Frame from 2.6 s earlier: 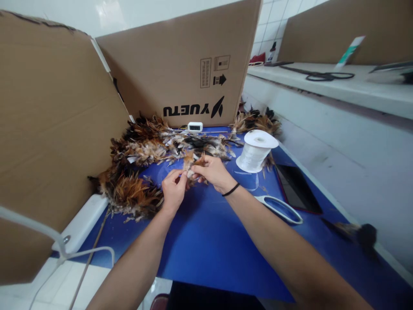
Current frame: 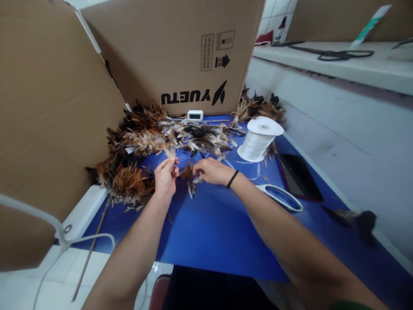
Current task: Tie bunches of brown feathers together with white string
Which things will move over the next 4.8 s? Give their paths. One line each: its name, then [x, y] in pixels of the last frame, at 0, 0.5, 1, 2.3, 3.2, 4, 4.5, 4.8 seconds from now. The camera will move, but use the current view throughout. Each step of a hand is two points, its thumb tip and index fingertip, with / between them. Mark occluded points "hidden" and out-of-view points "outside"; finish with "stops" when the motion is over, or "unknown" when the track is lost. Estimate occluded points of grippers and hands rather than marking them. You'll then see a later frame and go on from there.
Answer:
small bunch of brown feathers: [171, 155] [173, 154] [173, 153] [189, 155] stops
left hand: [177, 158]/[177, 160] [179, 159]/[179, 160] [179, 159]/[179, 160] [192, 164]/[190, 167] [194, 166]/[193, 168] [194, 168]/[194, 171] stops
right hand: [202, 176]/[194, 177] [212, 171]/[208, 174] [201, 169]/[200, 170] [202, 153]/[203, 154] [194, 163]/[197, 163] [197, 161]/[195, 158] [197, 163]/[195, 162] [196, 164]/[195, 162]

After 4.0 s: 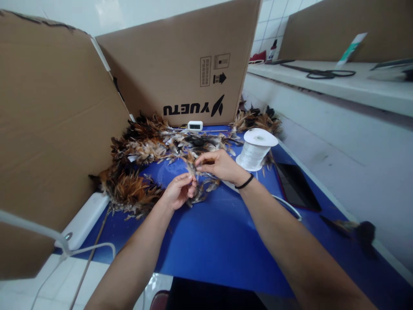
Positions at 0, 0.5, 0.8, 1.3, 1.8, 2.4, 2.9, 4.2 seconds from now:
small bunch of brown feathers: [190, 165] [191, 166] [191, 166] [188, 161] [174, 156] [177, 159] [193, 164] [187, 165]
left hand: [194, 177]/[194, 180] [196, 179]/[196, 181] [195, 179]/[195, 182] [190, 173]/[191, 177] [178, 166]/[180, 169] [182, 167]/[183, 170] [193, 174]/[194, 178] [191, 174]/[191, 177]
right hand: [197, 170]/[195, 167] [197, 172]/[195, 170] [196, 173]/[195, 171] [207, 165]/[205, 158] [206, 176]/[199, 179] [204, 176]/[200, 179] [207, 168]/[202, 170] [195, 166]/[195, 165]

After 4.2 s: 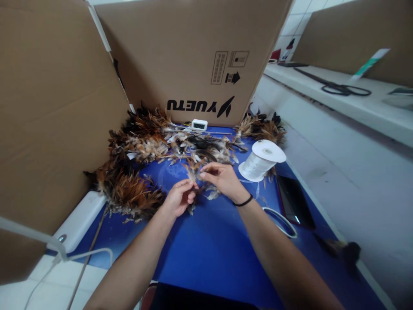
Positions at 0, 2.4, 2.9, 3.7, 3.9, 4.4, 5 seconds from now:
small bunch of brown feathers: [192, 173] [188, 166] [198, 173] [207, 184] [206, 185] stops
left hand: [196, 183]/[195, 185] [189, 177]/[191, 179] [196, 182]/[197, 186] [197, 189]/[201, 190] [197, 190]/[200, 193] stops
right hand: [201, 175]/[201, 173] [206, 183]/[204, 185] [203, 185]/[202, 185] [214, 172]/[208, 174] [209, 178]/[205, 182] [206, 182]/[205, 187] [206, 181]/[205, 185]

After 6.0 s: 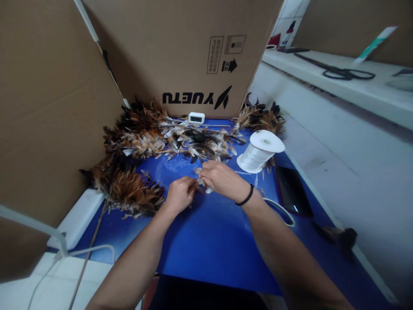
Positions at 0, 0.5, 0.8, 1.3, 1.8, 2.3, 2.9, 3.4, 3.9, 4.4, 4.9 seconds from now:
small bunch of brown feathers: [200, 180] [200, 179] [198, 169] [183, 161] [169, 153] [171, 154] [188, 163] [196, 168] stops
left hand: [195, 184]/[198, 186] [195, 182]/[198, 185] [195, 178]/[197, 183] [186, 174]/[188, 177] [175, 167]/[174, 169] [176, 167]/[175, 169] [190, 175]/[191, 176] [195, 178]/[196, 179] [194, 178]/[194, 178] [195, 178]/[197, 181] [196, 179]/[198, 181]
right hand: [202, 177]/[203, 180] [205, 174]/[200, 176] [220, 162]/[212, 158] [222, 163]/[215, 165] [211, 178]/[205, 180] [218, 177]/[215, 178] [217, 172]/[214, 176] [210, 172]/[208, 171] [204, 172]/[203, 174] [203, 171]/[201, 170] [203, 175]/[201, 175]

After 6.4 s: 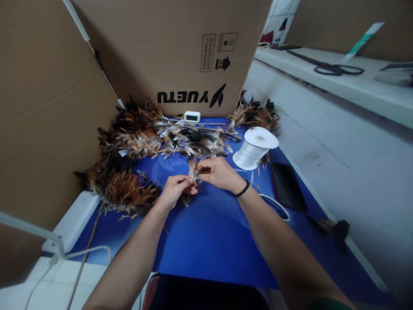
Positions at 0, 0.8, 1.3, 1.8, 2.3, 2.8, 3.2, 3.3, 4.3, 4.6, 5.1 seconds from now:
small bunch of brown feathers: [193, 171] [195, 168] [184, 162] [175, 156] [176, 156] [176, 156] [181, 159] [183, 159] [195, 166] [201, 171] [198, 170]
pale fluffy feather: hidden [219, 153] [218, 164] [217, 165] [213, 160] [217, 167] [220, 189] stops
right hand: [201, 175]/[198, 177] [223, 157]/[223, 151] [231, 164]/[226, 163] [225, 174]/[221, 177] [215, 171]/[214, 174] [234, 140]/[233, 133] [251, 133]/[247, 123] [256, 128]/[254, 116] [204, 179]/[200, 177] [204, 181]/[203, 176] [200, 185]/[204, 175]

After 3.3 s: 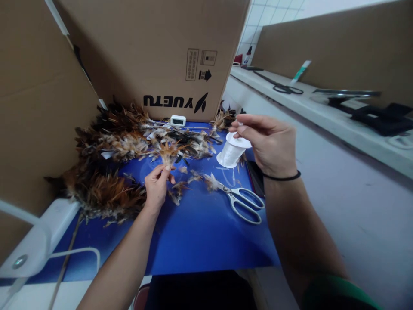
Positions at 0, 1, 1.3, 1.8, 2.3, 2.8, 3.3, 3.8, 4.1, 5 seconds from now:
small bunch of brown feathers: [174, 159] [186, 165] [191, 169] [188, 169] [191, 171] [192, 171] [189, 171] [192, 176] [199, 184] [197, 182]
right hand: [238, 128]/[237, 119] [194, 177]/[190, 175] [194, 179]/[193, 174] [191, 183]/[194, 173] [195, 180]/[195, 174] [197, 179]/[195, 174] [195, 182]/[195, 172] [197, 182]/[195, 183] [193, 177]/[192, 180] [193, 180]/[195, 181]

